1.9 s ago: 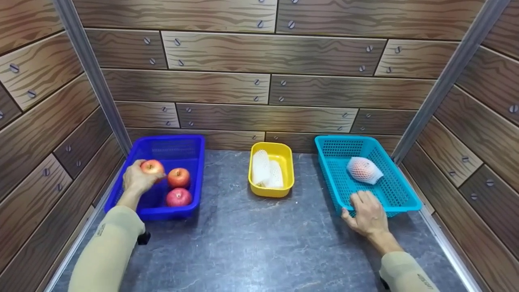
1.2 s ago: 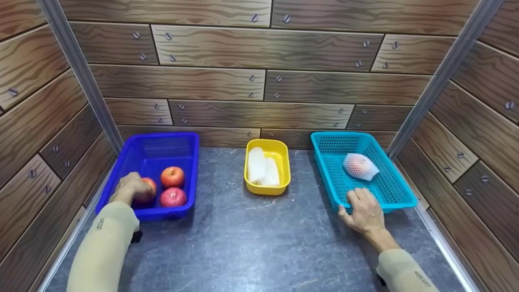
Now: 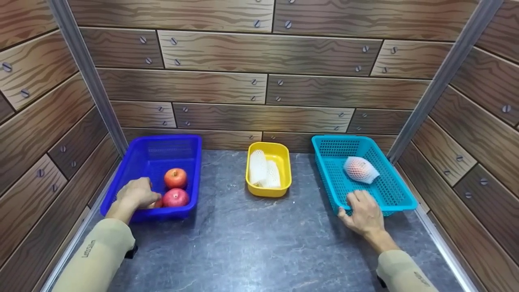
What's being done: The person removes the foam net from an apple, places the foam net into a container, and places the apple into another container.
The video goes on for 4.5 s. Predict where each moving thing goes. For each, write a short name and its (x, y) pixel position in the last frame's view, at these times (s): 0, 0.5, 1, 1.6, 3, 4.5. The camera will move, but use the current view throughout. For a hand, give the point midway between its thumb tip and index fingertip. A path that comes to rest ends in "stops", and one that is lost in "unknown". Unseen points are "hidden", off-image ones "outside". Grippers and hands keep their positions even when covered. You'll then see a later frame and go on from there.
left hand: (165, 198) (177, 184) (191, 197) (198, 204) stops
right hand: (351, 209) (350, 208) (350, 208) (350, 207) (365, 166) (364, 173)

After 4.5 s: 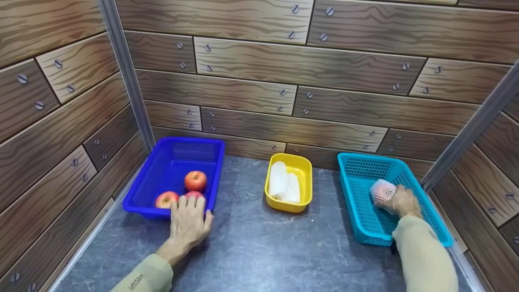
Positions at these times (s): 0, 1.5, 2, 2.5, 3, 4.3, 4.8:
red-yellow apple: (384, 193) (375, 179) (334, 194) (301, 230) (292, 247) (286, 234) (285, 227)
white foam net: (384, 192) (376, 179) (336, 194) (301, 230) (292, 246) (286, 233) (285, 226)
left hand: (215, 210) (215, 210) (216, 210) (216, 210) (216, 210) (224, 209) (261, 221)
right hand: (392, 199) (384, 182) (345, 196) (311, 231) (300, 246) (293, 235) (291, 229)

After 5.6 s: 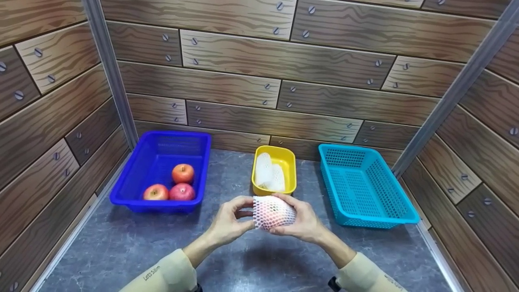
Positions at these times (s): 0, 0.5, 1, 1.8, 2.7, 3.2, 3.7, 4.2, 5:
red-yellow apple: (273, 213) (270, 216) (264, 217) (253, 216) (244, 216) (244, 217) stops
white foam net: (273, 212) (273, 215) (272, 217) (276, 212) (286, 182) (287, 173) (284, 160) (279, 165) (275, 171)
left hand: (269, 214) (275, 219) (277, 223) (270, 218) (260, 217) stops
right hand: (277, 214) (276, 217) (276, 219) (288, 214) (302, 184) (301, 176) (298, 165) (293, 165) (281, 185)

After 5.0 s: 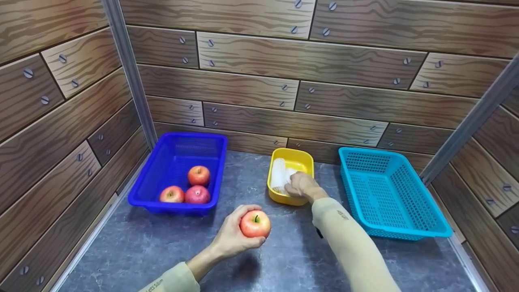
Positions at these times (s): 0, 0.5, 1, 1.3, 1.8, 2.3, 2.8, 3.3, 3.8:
red-yellow apple: (255, 225) (259, 227) (257, 225) (257, 225) (257, 224) (257, 224) (256, 223) (241, 193) (207, 167)
right hand: (298, 189) (300, 188) (308, 186) (322, 190) (363, 207) (379, 221) stops

